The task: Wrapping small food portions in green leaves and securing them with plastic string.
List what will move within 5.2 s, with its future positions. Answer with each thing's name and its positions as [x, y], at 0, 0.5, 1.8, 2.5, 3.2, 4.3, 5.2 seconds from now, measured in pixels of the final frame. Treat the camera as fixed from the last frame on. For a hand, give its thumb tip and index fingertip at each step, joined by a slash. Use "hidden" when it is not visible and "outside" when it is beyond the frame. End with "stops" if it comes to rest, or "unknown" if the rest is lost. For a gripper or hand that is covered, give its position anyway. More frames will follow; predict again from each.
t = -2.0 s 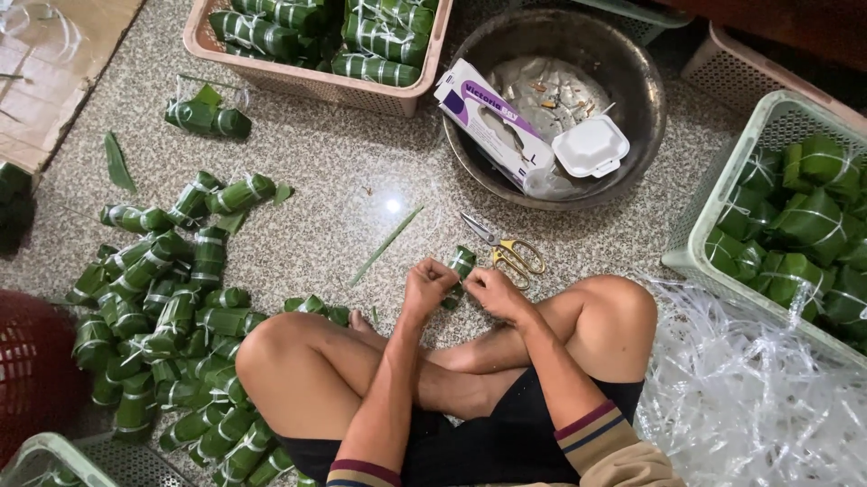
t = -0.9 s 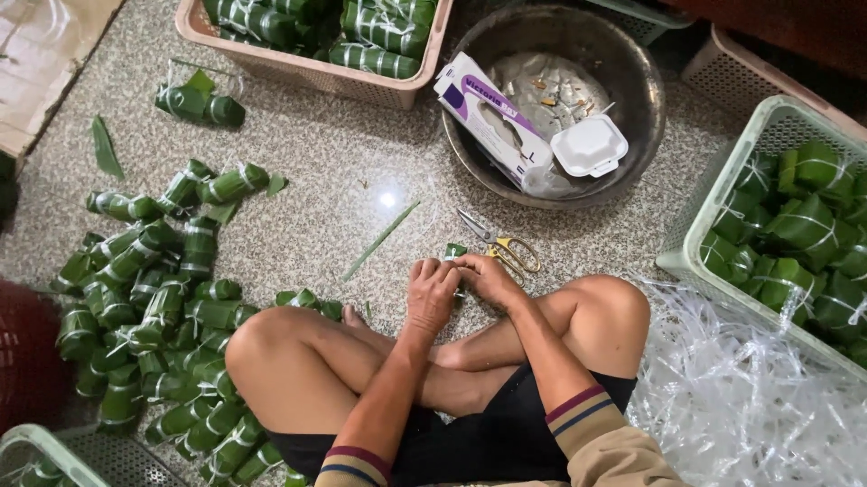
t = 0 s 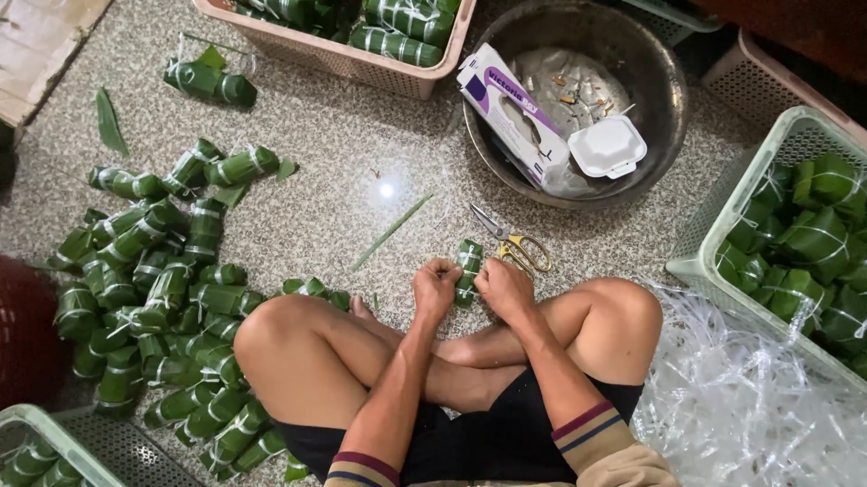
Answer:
right hand: [480, 275]/[491, 282] [481, 279]/[489, 284] [485, 265]/[489, 274] [474, 274]/[469, 266] [468, 272]/[469, 271] stops

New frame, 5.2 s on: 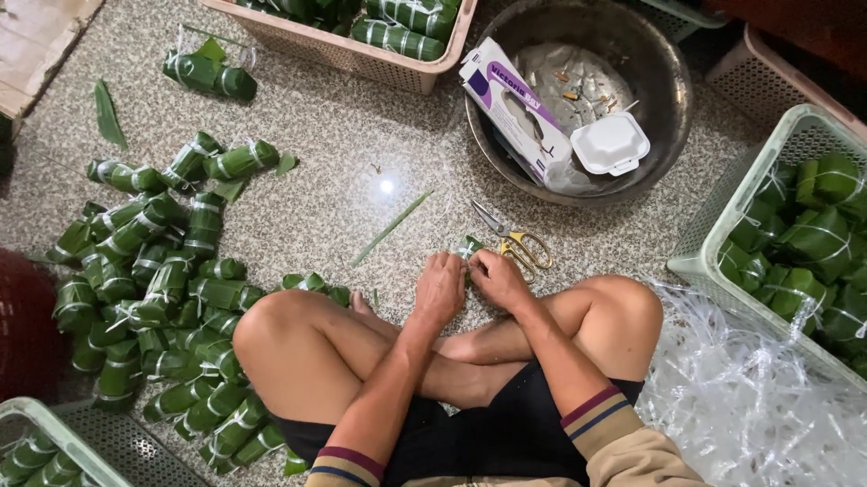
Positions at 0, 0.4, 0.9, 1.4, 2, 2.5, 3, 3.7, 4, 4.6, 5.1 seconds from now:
small green leaf-wrapped roll: [466, 253] [468, 252] [467, 252] [467, 255] [467, 254] [466, 255] [466, 256] [459, 270] [459, 270] [454, 270] [77, 370]
left hand: [464, 272]/[459, 271] [463, 272]/[463, 274] [466, 273]/[465, 268] [461, 271]/[460, 272] [464, 271]/[461, 273] [463, 275]/[459, 274] [462, 277]/[456, 279] [462, 275]/[461, 279] [464, 278]/[458, 283] [464, 258]/[447, 269] [147, 374]/[135, 360]
right hand: [468, 272]/[469, 271] [466, 273]/[468, 273] [463, 275]/[469, 273] [467, 269]/[467, 267] [470, 274]/[466, 271] [470, 274]/[465, 271] [468, 272]/[468, 272] [471, 271]/[473, 271] [469, 269]/[470, 271] [468, 266]/[461, 260] [515, 241]/[507, 244]

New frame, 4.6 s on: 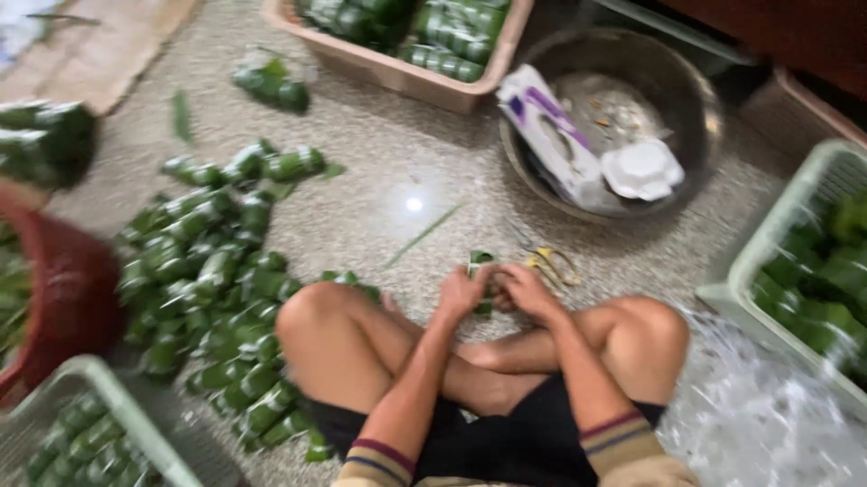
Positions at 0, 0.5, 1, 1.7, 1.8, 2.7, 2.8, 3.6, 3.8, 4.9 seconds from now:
small green leaf-wrapped roll: [481, 280] [138, 340] outside hidden hidden hidden hidden hidden hidden hidden
small green leaf-wrapped roll with a pale stripe: hidden hidden hidden hidden hidden [474, 279] [476, 279] [506, 277] stops
strand of clear plastic string: hidden hidden hidden hidden hidden hidden hidden [723, 311] [640, 330] [596, 341]
left hand: [492, 269]/[474, 279] [196, 349]/[186, 336] outside [266, 440]/[246, 409] [284, 432]/[261, 411] [457, 292]/[467, 266] [462, 286]/[471, 269] [650, 341]/[629, 262] [646, 331]/[635, 324] [545, 307]/[534, 308]
right hand: [496, 277]/[489, 272] [545, 254]/[536, 257] [531, 253]/[528, 256] [543, 271]/[541, 273] [568, 277]/[566, 277] [759, 355]/[762, 351] [760, 353]/[759, 344] [727, 312]/[724, 306] [685, 321]/[682, 315] [536, 322]/[542, 283]

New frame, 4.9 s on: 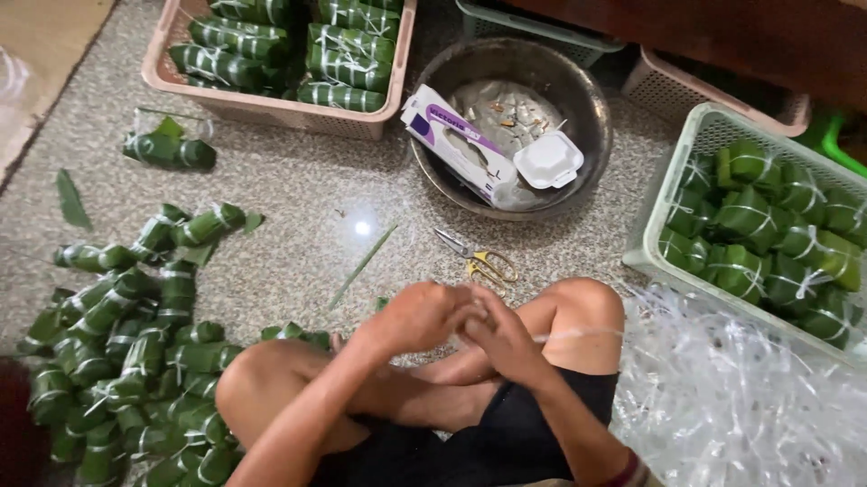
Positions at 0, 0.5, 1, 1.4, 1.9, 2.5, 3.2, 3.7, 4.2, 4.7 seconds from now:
small green leaf-wrapped roll with a pale stripe: [382, 304] [408, 306] [434, 298] [432, 300] [435, 316] [395, 284] [426, 323] [426, 290] [426, 299] [412, 295]
strand of clear plastic string: [522, 334] [595, 270] [485, 321] [482, 324] [482, 336] [468, 340] [437, 297] [493, 329] [505, 313] [509, 314]
left hand: [470, 314]/[461, 316] [400, 320]/[403, 291] [442, 329]/[424, 290] [444, 328]/[434, 302] [434, 329]/[436, 301] [419, 308]/[407, 280] [445, 350]/[435, 316] [440, 313]/[424, 279] [416, 262]/[424, 267] [399, 277]/[400, 280]
right hand: [468, 328]/[466, 290] [609, 269]/[593, 270] [461, 294]/[449, 301] [484, 281]/[464, 307] [460, 325]/[460, 334] [481, 353]/[470, 354] [425, 284]/[431, 284] [439, 291]/[454, 318] [424, 327]/[428, 307] [410, 304]/[439, 317]

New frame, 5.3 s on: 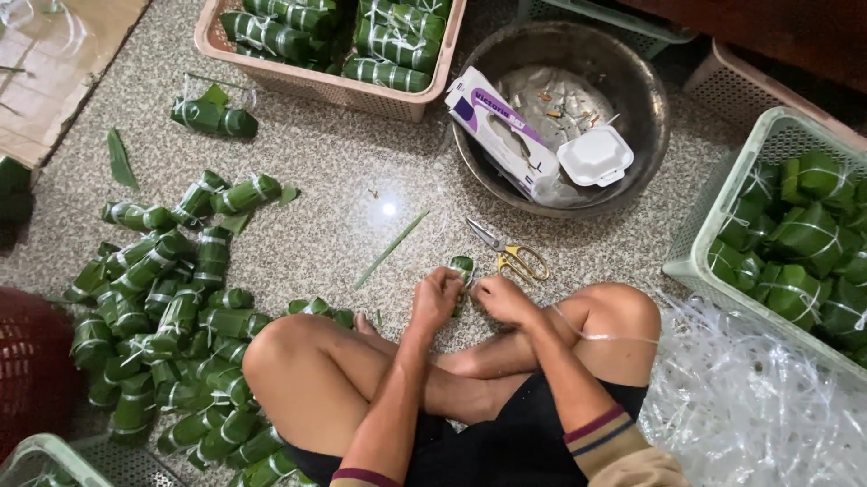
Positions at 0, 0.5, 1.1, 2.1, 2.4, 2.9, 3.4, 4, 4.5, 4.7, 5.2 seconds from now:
strand of clear plastic string: [522, 298] [476, 256] [445, 315] [464, 291] [487, 281] [477, 281] [473, 282] [513, 257] [521, 260] [524, 260] [534, 265]
left hand: [462, 285]/[463, 283] [469, 288]/[467, 291] [463, 283]/[464, 284] [462, 291]/[457, 286] [461, 281]/[459, 287] [452, 285]/[452, 283] [454, 282]/[458, 280] [467, 286]/[464, 283] [459, 280]/[460, 279] [459, 280]/[458, 276] [456, 283]/[448, 272]
right hand: [471, 296]/[476, 306] [467, 214]/[476, 222] [454, 367]/[449, 373] [465, 295]/[472, 296] [470, 276]/[454, 271] [464, 280]/[471, 282] [465, 288]/[473, 286] [472, 271]/[477, 286] [459, 281]/[456, 273] [458, 279]/[457, 273] [457, 279]/[460, 280]

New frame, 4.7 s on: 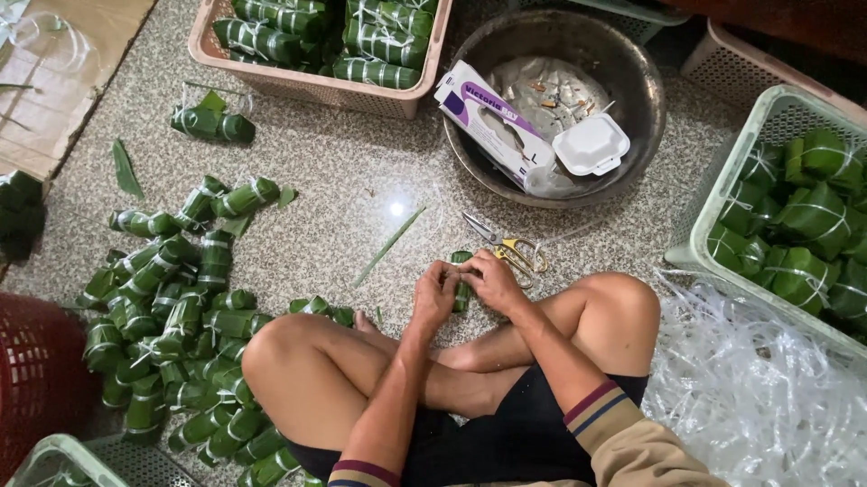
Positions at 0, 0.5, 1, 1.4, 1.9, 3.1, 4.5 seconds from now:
yellow-handled scissors: [503, 246] [503, 246] [503, 246] [503, 246] [503, 246] [501, 242] [519, 235]
strand of clear plastic string: [526, 257] [537, 261] [537, 265] [535, 266] [537, 271] [461, 299] [527, 319]
left hand: [461, 279]/[460, 275] [459, 283]/[450, 272] [456, 283]/[458, 280] [457, 284]/[459, 285] [462, 291]/[457, 290] [456, 287]/[457, 283] [476, 297]/[456, 281]
right hand: [460, 278]/[460, 272] [460, 278]/[464, 279] [463, 281]/[469, 282] [462, 284]/[466, 284] [466, 285]/[463, 284] [506, 259]/[518, 249] [524, 275]/[525, 289]

